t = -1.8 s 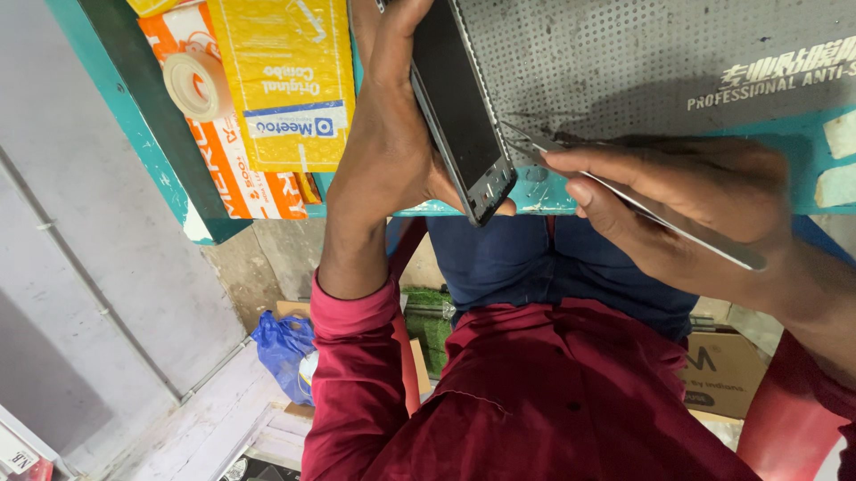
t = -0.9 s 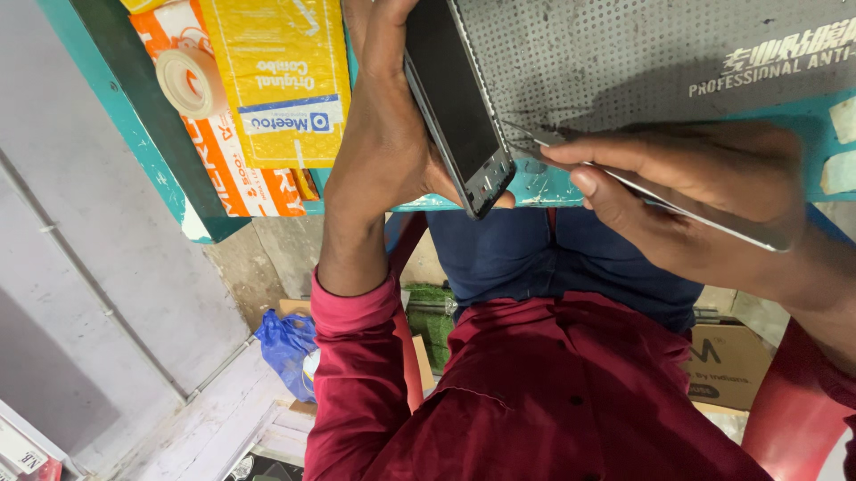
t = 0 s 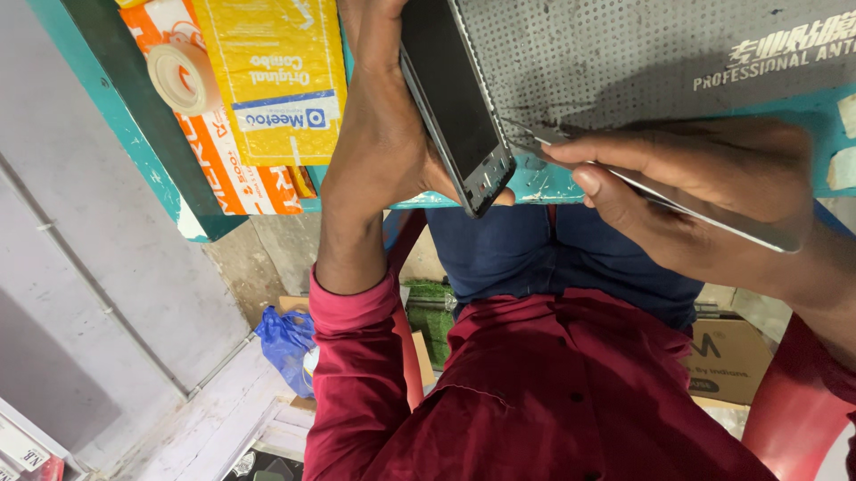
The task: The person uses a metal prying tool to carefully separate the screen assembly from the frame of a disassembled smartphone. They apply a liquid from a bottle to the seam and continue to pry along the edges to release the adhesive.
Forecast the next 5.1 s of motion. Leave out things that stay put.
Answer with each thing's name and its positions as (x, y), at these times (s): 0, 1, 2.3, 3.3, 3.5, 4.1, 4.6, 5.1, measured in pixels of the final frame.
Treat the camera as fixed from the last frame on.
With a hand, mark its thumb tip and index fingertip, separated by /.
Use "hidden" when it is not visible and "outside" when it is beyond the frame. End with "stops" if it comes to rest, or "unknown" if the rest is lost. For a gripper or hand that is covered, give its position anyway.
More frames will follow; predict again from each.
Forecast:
smartphone frame: (447, 77) (448, 76) (448, 73) (421, 91) (411, 104) (386, 104) (394, 108) (388, 119)
metal tweezers: (647, 188) (647, 189) (643, 187) (619, 176) (614, 176) (625, 143) (624, 147) (631, 139)
left hand: (501, 201)/outside (500, 205)/outside (500, 202)/outside (486, 192)/outside (481, 196)/outside (478, 216)/outside (483, 218)/outside (485, 225)/(302, 13)
right hand: (571, 180)/(560, 147) (575, 177)/(563, 147) (570, 178)/(558, 144) (566, 183)/(538, 138) (561, 182)/(535, 142) (569, 154)/(552, 126) (566, 157)/(560, 121) (575, 153)/(575, 104)

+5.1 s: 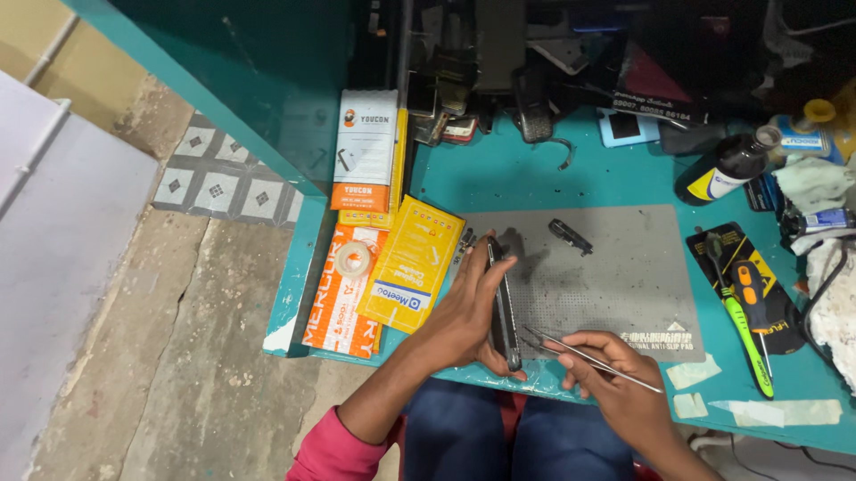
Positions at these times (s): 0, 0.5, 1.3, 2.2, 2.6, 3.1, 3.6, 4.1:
metal tweezers: (593, 361) (593, 362) (589, 359) (587, 373) (584, 381) (580, 382) (578, 378) (586, 387)
left hand: (519, 384)/(508, 256) (519, 387)/(504, 261) (521, 392)/(499, 270) (524, 388)/(506, 260) (524, 386)/(507, 257) (523, 383)/(508, 253) (515, 379)/(509, 249) (511, 349)/(504, 255)
right hand: (568, 359)/(566, 340) (571, 363)/(569, 347) (567, 361)/(563, 346) (568, 370)/(562, 350) (561, 377)/(557, 353) (559, 379)/(557, 356) (559, 373)/(555, 345) (567, 374)/(564, 355)

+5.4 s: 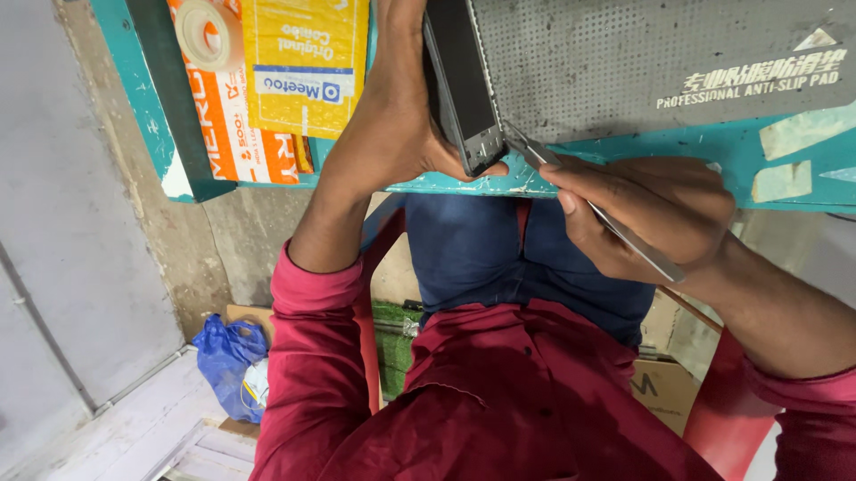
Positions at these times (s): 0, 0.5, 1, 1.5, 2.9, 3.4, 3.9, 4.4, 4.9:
metal tweezers: (593, 204) (594, 203) (590, 192) (618, 169) (631, 160) (630, 160) (635, 161) (629, 154) (638, 160)
right hand: (567, 179)/(551, 163) (568, 178)/(555, 162) (568, 173)/(552, 150) (578, 156)/(561, 136) (583, 150)/(565, 136) (582, 149)/(563, 132) (583, 146)/(565, 135) (580, 143)/(561, 127) (585, 148)/(566, 136)

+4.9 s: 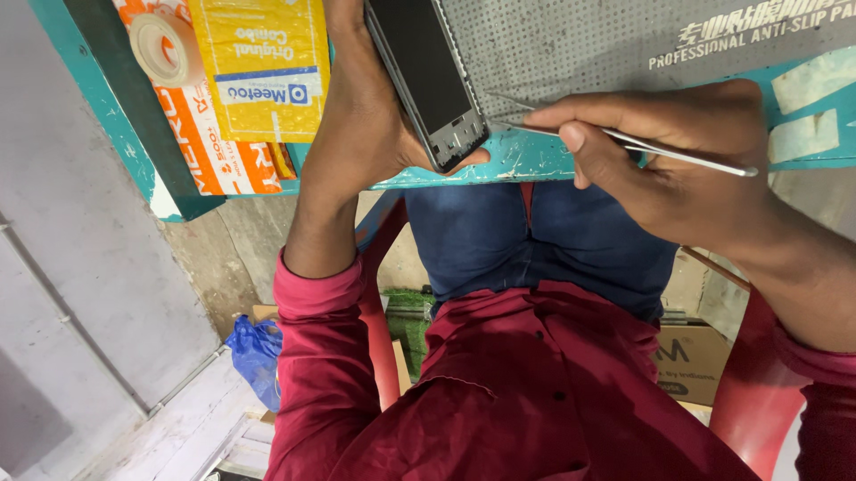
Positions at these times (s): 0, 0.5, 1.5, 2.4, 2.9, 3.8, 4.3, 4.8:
smartphone frame: (419, 55) (419, 55) (420, 53) (420, 53) (416, 57) (413, 63) (410, 65) (400, 51)
metal tweezers: (619, 138) (617, 138) (606, 147) (596, 143) (601, 148) (607, 160) (622, 164) (626, 124)
right hand: (560, 130)/(540, 119) (560, 130)/(540, 119) (553, 135)/(531, 116) (555, 132)/(533, 101) (553, 136)/(532, 111) (544, 146)/(525, 118) (543, 149)/(524, 122) (566, 111)/(566, 74)

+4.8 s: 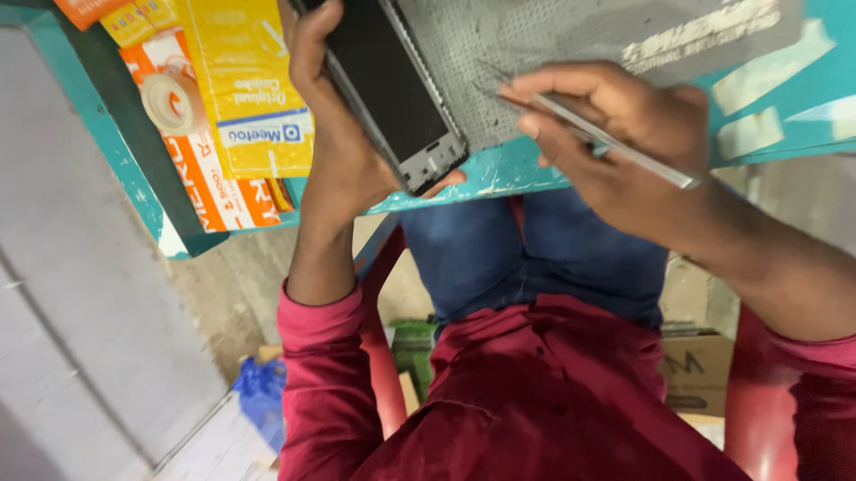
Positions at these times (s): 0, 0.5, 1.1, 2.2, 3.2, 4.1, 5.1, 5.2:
smartphone frame: (377, 76) (338, 99) (326, 98) (340, 147) (361, 140) (368, 147) (347, 140) (353, 152)
metal tweezers: (586, 128) (552, 19) stops
green and black cleaning brush: hidden hidden hidden (536, 185) (561, 224) (574, 199) (563, 209) (558, 186)
left hand: (471, 177)/(320, 23) (440, 199)/(258, 20) (444, 227)/(221, 34) (451, 273)/(279, 132) (464, 260)/(299, 127) (465, 270)/(308, 133) (447, 270)/(293, 123) (452, 282)/(294, 133)
right hand: (527, 118)/(522, 85) outside outside (488, 140)/(461, 140) (490, 207)/(473, 189) (498, 192)/(483, 173) (499, 204)/(491, 197) (494, 174)/(484, 168)

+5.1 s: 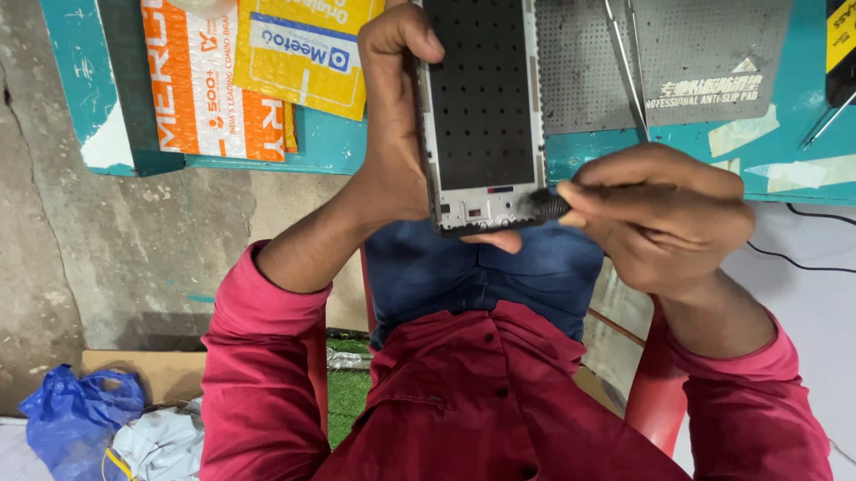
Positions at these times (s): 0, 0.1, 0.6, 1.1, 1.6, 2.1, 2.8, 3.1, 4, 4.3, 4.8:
smartphone frame: (481, 91) (485, 105) (492, 108) (498, 131) (492, 117) (488, 135) (499, 132) (509, 149) (494, 146) (473, 120) (451, 95)
green and black cleaning brush: (642, 208) (643, 188) (700, 196) (671, 174) (668, 170) (650, 188) (670, 181) (690, 160) (699, 137) (785, 84) (774, 64)
left hand: (521, 248)/(438, 53) (522, 261)/(445, 62) (524, 257)/(447, 66) (519, 293)/(456, 92) (516, 263)/(456, 69) (511, 268)/(449, 85) (509, 268)/(466, 83) (507, 285)/(477, 98) (509, 273)/(462, 98) (520, 236)/(433, 88) (529, 210)/(414, 83)
right hand: (564, 198)/(578, 187) (567, 170)/(578, 160) (624, 161)/(636, 152) (595, 146)/(600, 152) (599, 161)/(605, 147) (589, 200)/(589, 184) (595, 181)/(599, 167) (602, 153)/(613, 132) (617, 110)/(623, 86) (739, 39)/outside (758, 36)/outside

